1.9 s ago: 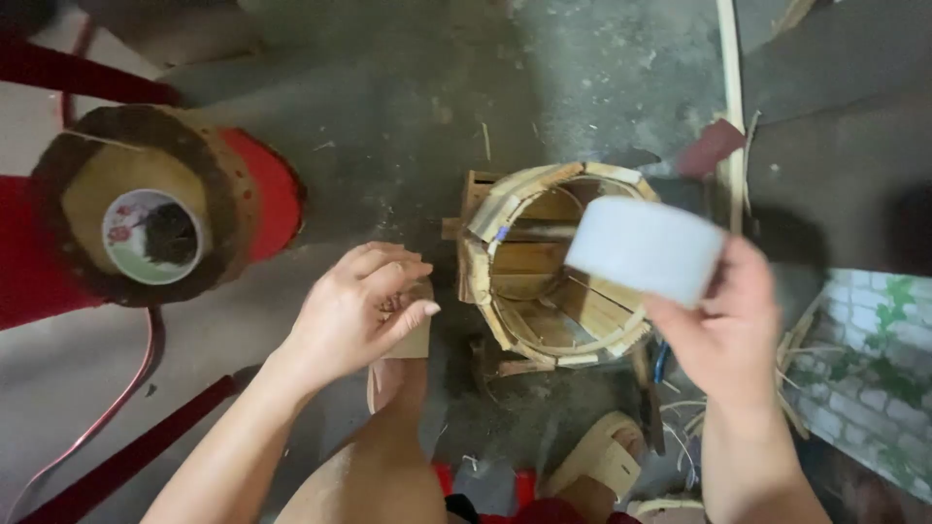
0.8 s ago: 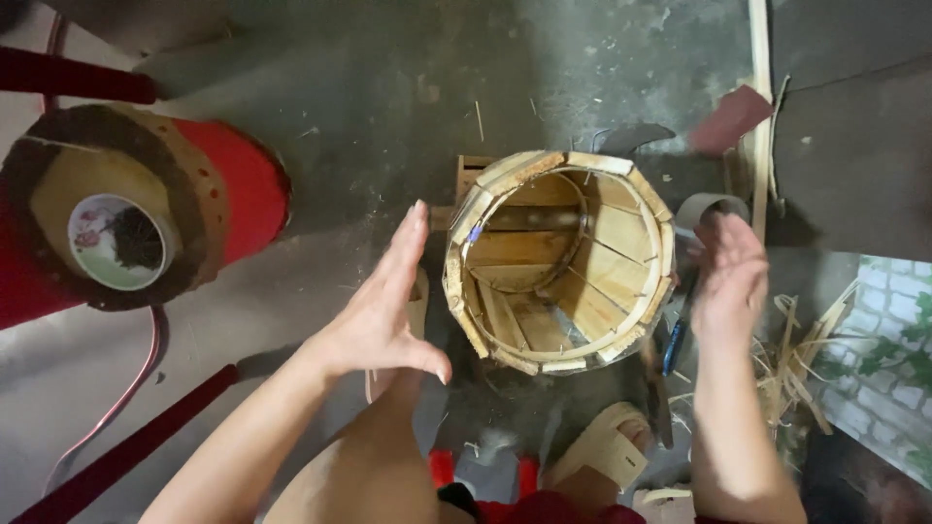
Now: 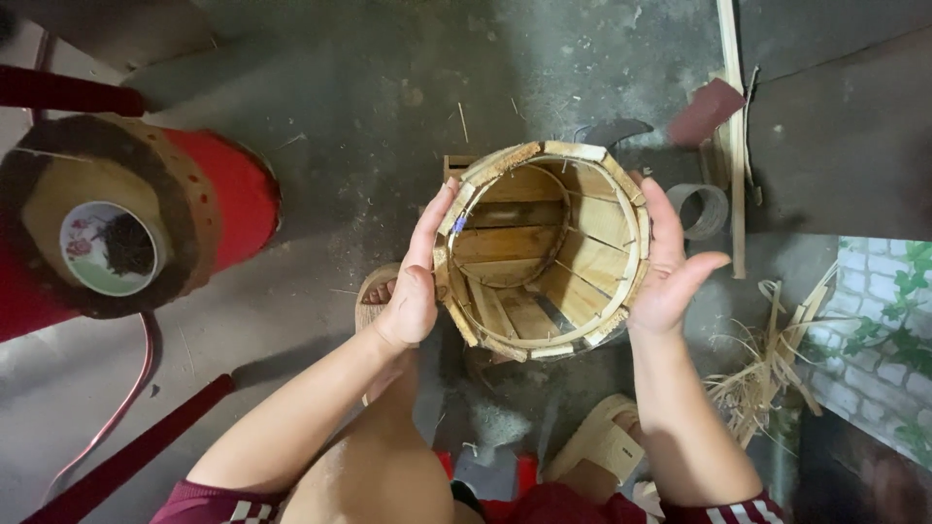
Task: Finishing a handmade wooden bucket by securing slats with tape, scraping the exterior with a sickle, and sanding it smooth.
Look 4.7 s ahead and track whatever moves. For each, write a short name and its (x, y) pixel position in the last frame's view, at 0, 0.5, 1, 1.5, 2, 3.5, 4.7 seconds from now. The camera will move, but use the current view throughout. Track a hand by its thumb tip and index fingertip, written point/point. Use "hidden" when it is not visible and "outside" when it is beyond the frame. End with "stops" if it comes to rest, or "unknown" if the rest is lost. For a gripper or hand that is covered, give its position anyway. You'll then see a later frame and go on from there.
wooden slat bucket: (540, 250) (540, 249) (542, 251) (537, 253) (541, 251) (551, 260) (557, 273)
left hand: (408, 274)/(449, 186) (341, 302)/(373, 215) (384, 327)/(374, 219) (402, 316)/(410, 220) (391, 284)/(430, 199) (421, 194)/(512, 151) (434, 237)/(510, 172)
right hand: (724, 270)/(642, 176) (732, 269)/(649, 181) (745, 262)/(669, 189) (731, 244)/(656, 181) (732, 239)/(643, 174) (718, 273)/(651, 208) (732, 291)/(663, 214)

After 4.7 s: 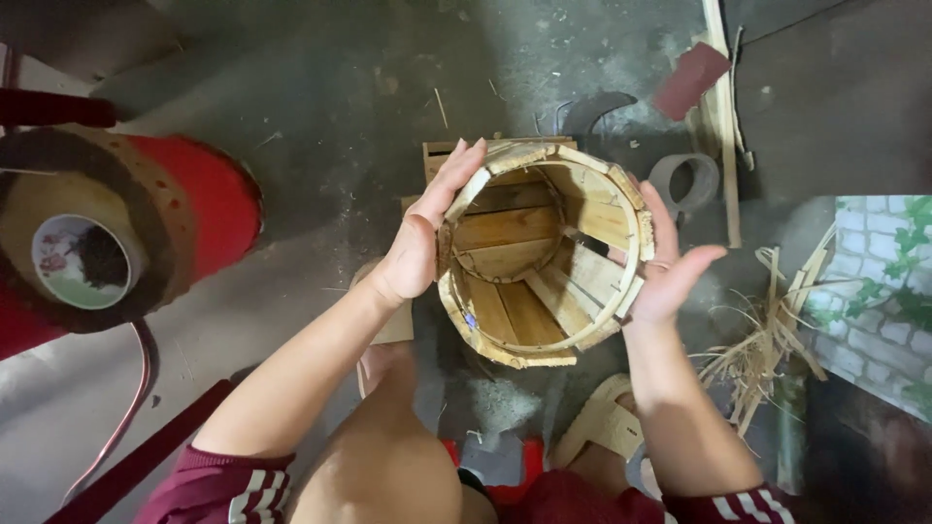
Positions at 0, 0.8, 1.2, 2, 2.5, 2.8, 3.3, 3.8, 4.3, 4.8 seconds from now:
wooden slat bucket: (542, 252) (540, 259) (532, 252) (526, 234) (535, 232) stops
left hand: (406, 222)/(483, 150) (400, 234)/(468, 162) (409, 300)/(412, 217) (432, 317)/(427, 240) (413, 309)/(415, 233) (413, 311)/(416, 231) (422, 312)/(426, 230) (427, 313)/(432, 232) (435, 314)/(435, 232) (438, 317)/(437, 230)
right hand: (721, 256)/(648, 183) (724, 242)/(633, 176) (709, 115)/(567, 130) (686, 90)/(564, 105) (743, 120)/(622, 104) (761, 177)/(651, 145) (745, 201)/(644, 149) (731, 203)/(633, 154) (728, 201)/(633, 157) (732, 205)/(629, 149)

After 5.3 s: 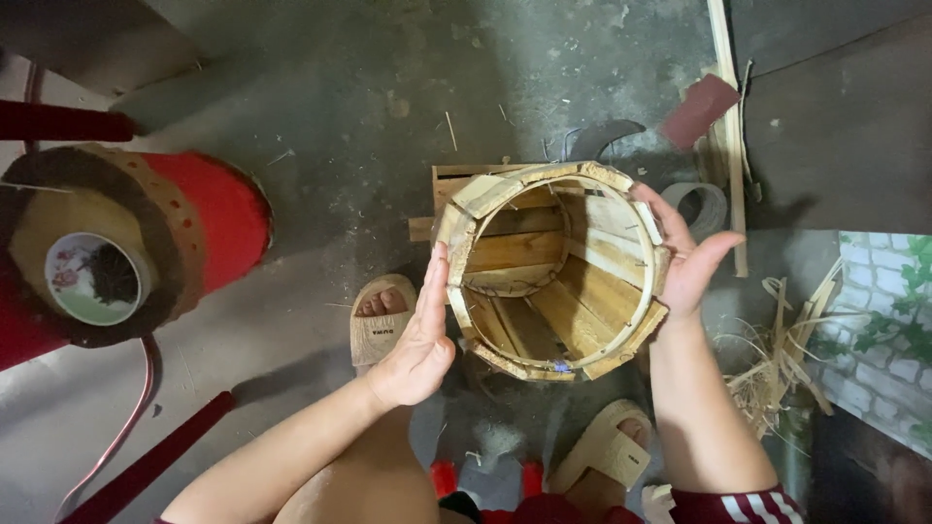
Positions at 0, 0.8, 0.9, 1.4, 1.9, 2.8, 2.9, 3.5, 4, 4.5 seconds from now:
wooden slat bucket: (550, 269) (554, 272) (555, 271) (560, 271) (555, 264) (564, 268) (564, 268) (549, 259) (535, 197) (542, 246)
left hand: (444, 346)/(447, 259) (417, 324)/(440, 232) (418, 316)/(446, 225) (423, 300)/(469, 213) (428, 335)/(439, 239) (481, 234)/(530, 152) (464, 284)/(484, 170) (536, 357)/(528, 349) (560, 335)/(533, 306) (453, 363)/(435, 332)
right hand: (740, 249)/(644, 191) (745, 273)/(655, 207) (742, 283)/(658, 221) (714, 270)/(643, 211) (722, 240)/(634, 198) (780, 206)/(634, 155) (833, 228)/(713, 161) (673, 262)/(621, 268) (644, 227)/(592, 230) (695, 232)/(654, 235)

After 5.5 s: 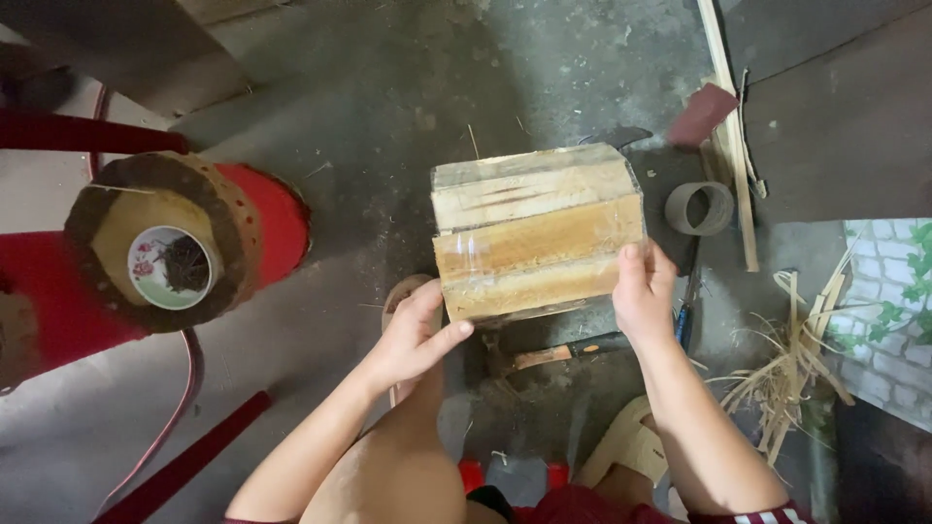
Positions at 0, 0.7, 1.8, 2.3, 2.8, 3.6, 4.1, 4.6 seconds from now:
wooden slat bucket: (539, 236) (555, 232) (556, 234) (554, 232) (555, 233) (556, 237) stops
left hand: (478, 327)/(476, 286) (464, 334)/(458, 291) (426, 321)/(429, 312) (467, 247)/(482, 245) (471, 240)/(484, 247) (466, 247)/(477, 260) (453, 236)/(476, 250) (465, 262)/(480, 259)
right hand: (634, 252)/(624, 252) (630, 253)/(634, 233) (660, 246)/(661, 227) (658, 188)/(652, 196) (639, 192)/(639, 193) (643, 200)/(643, 205) (638, 203)/(644, 203) (635, 204)/(643, 202)

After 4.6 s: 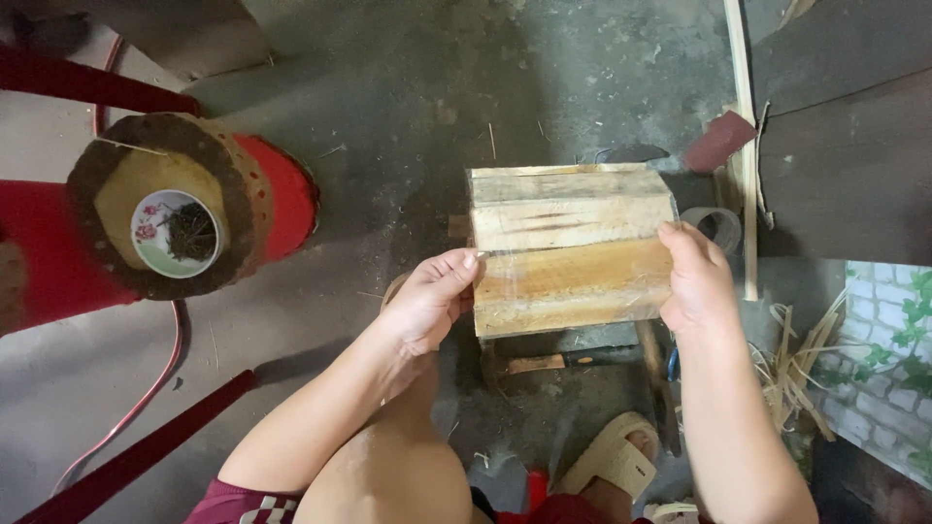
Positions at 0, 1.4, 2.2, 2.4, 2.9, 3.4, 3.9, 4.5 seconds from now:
wooden slat bucket: (571, 250) (568, 249) (571, 248) (568, 248) (581, 237) (604, 231) (595, 228) (586, 226)
left hand: (471, 262)/(485, 261) (462, 256)/(475, 254) (466, 261)/(484, 248) (469, 262)/(485, 249) (471, 279)/(483, 262) (475, 288)/(489, 265) (462, 289)/(474, 267) (448, 286)/(463, 270)
right hand: (651, 222)/(658, 221) (655, 221)/(658, 223) (647, 209)/(665, 216) (652, 209)/(668, 217) (673, 238)/(671, 230) (714, 285)/(717, 273) (707, 291)/(704, 277) (687, 289)/(684, 267)

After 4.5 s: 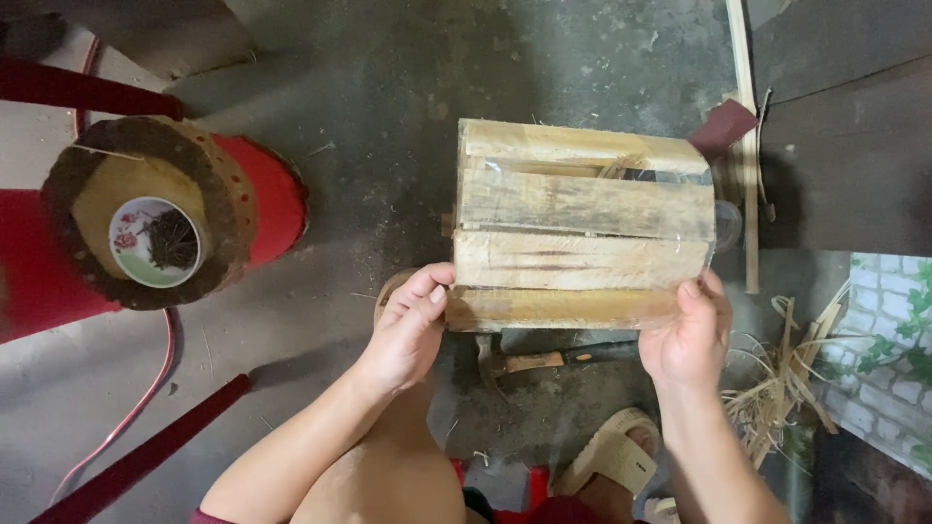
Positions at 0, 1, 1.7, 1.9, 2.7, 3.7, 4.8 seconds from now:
wooden slat bucket: (582, 226) (567, 228) (561, 238) (564, 239) (522, 223) (542, 262) (574, 278)
left hand: (440, 291)/(456, 274) (442, 290)/(463, 268) (423, 282)/(440, 271) (423, 280)/(441, 271) (484, 330)/(489, 300) (638, 349)/(631, 288) (488, 377)/(479, 221)
right hand: (687, 288)/(684, 265) (668, 285)/(662, 251) (694, 314)/(671, 274) (708, 313)/(664, 272) (637, 288)/(629, 269) (624, 283)/(606, 274) (741, 293)/(685, 233)

